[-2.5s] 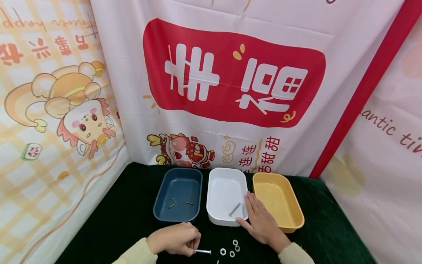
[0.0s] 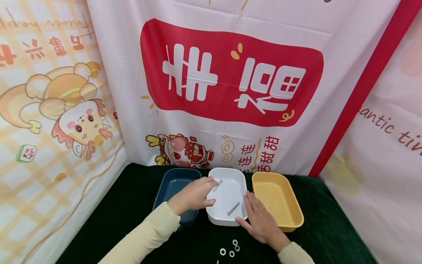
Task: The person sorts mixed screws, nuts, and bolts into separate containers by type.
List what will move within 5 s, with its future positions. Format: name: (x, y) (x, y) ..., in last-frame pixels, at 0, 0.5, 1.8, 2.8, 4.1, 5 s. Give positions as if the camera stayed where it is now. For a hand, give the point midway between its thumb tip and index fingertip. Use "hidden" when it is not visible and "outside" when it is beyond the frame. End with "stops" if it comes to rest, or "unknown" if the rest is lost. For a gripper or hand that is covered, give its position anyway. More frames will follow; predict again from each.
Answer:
silver bolt: (218, 262) (218, 262) (218, 262) (216, 261) (213, 228) (223, 193)
left hand: (214, 192) (210, 207) outside outside (206, 229) (216, 194)

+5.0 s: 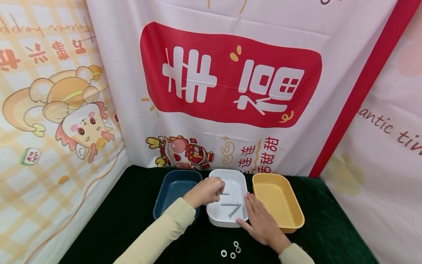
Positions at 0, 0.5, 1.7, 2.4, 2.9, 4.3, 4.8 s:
left hand: (216, 195) (220, 186) (213, 205) (219, 241) (220, 251) (220, 258) (227, 255)

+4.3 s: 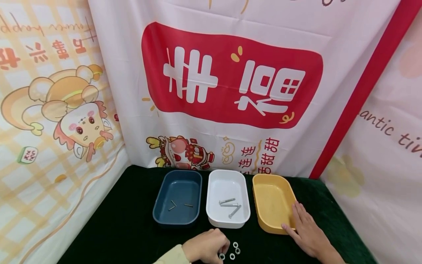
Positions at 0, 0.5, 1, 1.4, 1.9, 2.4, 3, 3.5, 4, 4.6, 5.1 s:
silver hex nut: (222, 256) (229, 252) (243, 238) (255, 223) (263, 210) (266, 201) (267, 195) stops
left hand: (220, 259) (226, 255) (241, 242) (251, 227) (259, 213) (263, 203) (250, 200) (237, 219) (228, 246) (225, 256) (227, 257)

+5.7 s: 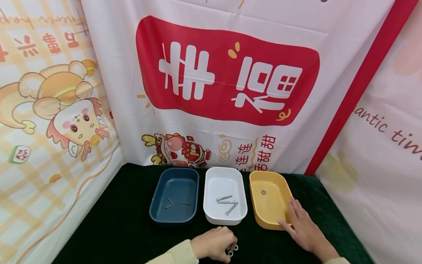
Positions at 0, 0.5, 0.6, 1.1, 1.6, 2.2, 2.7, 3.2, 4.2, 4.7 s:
silver hex nut: (231, 253) (232, 248) (233, 244) (244, 227) (253, 211) (262, 204) (259, 208) stops
left hand: (227, 255) (229, 250) (230, 247) (239, 228) (250, 213) (258, 204) (257, 196) (248, 203) (235, 238) (230, 244)

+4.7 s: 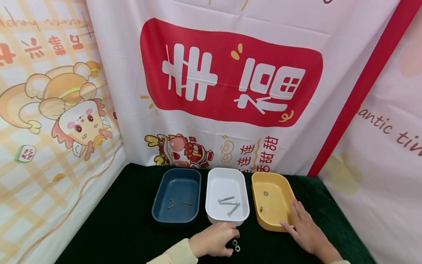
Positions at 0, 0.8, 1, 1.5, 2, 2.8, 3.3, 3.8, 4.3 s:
silver hex nut: (235, 242) (235, 244) (234, 246) (231, 250) (238, 234) (256, 212) (266, 206) (269, 206) (263, 215)
left hand: (232, 245) (233, 247) (232, 249) (228, 254) (237, 238) (255, 215) (265, 208) (268, 208) (259, 203)

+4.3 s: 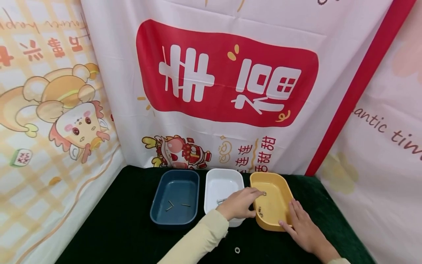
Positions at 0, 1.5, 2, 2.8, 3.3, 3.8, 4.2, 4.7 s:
silver hex nut: (237, 250) (237, 250) (237, 250) (238, 252) (242, 250) (249, 237) (255, 222) (260, 210)
left hand: (257, 203) (234, 248) (234, 253) (235, 255) (238, 253) (246, 240) (253, 223) (256, 212)

